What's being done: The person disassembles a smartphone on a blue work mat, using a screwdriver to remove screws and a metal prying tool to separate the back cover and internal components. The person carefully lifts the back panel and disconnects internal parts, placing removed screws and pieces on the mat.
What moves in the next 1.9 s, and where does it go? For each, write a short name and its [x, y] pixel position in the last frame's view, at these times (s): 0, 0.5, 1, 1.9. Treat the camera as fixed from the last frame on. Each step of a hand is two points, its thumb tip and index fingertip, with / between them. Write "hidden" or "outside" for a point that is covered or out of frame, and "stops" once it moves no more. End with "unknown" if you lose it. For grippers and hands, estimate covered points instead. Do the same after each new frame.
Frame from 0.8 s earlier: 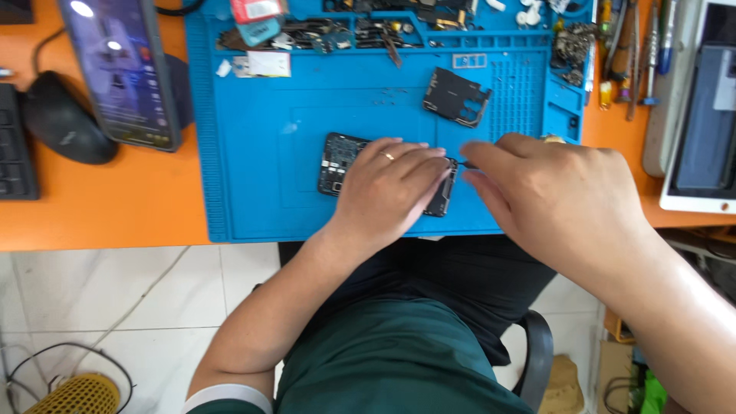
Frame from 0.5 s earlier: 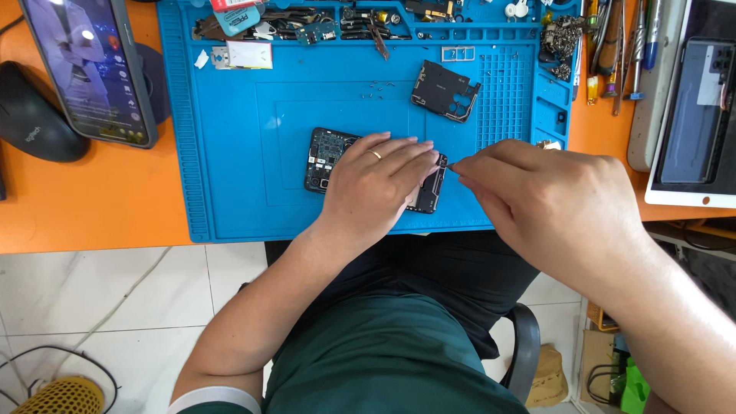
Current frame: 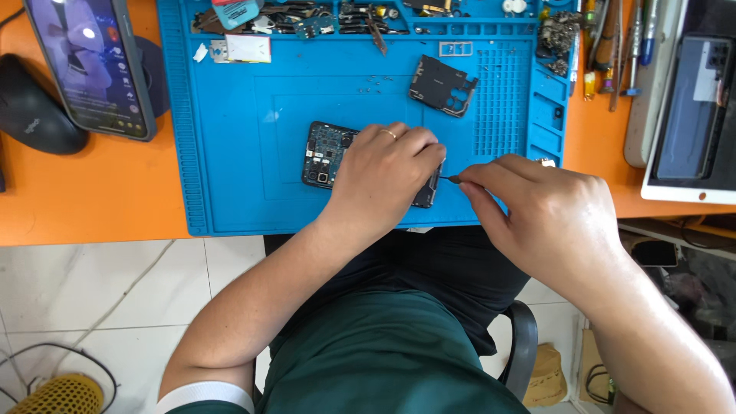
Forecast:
left hand: [427, 160]/[436, 153] [429, 139]/[437, 144] [410, 159]/[438, 142] [453, 105]/[436, 113]
right hand: [465, 182]/[463, 180] [475, 178]/[483, 194] [467, 204]/[456, 187] [448, 189]/[446, 205]

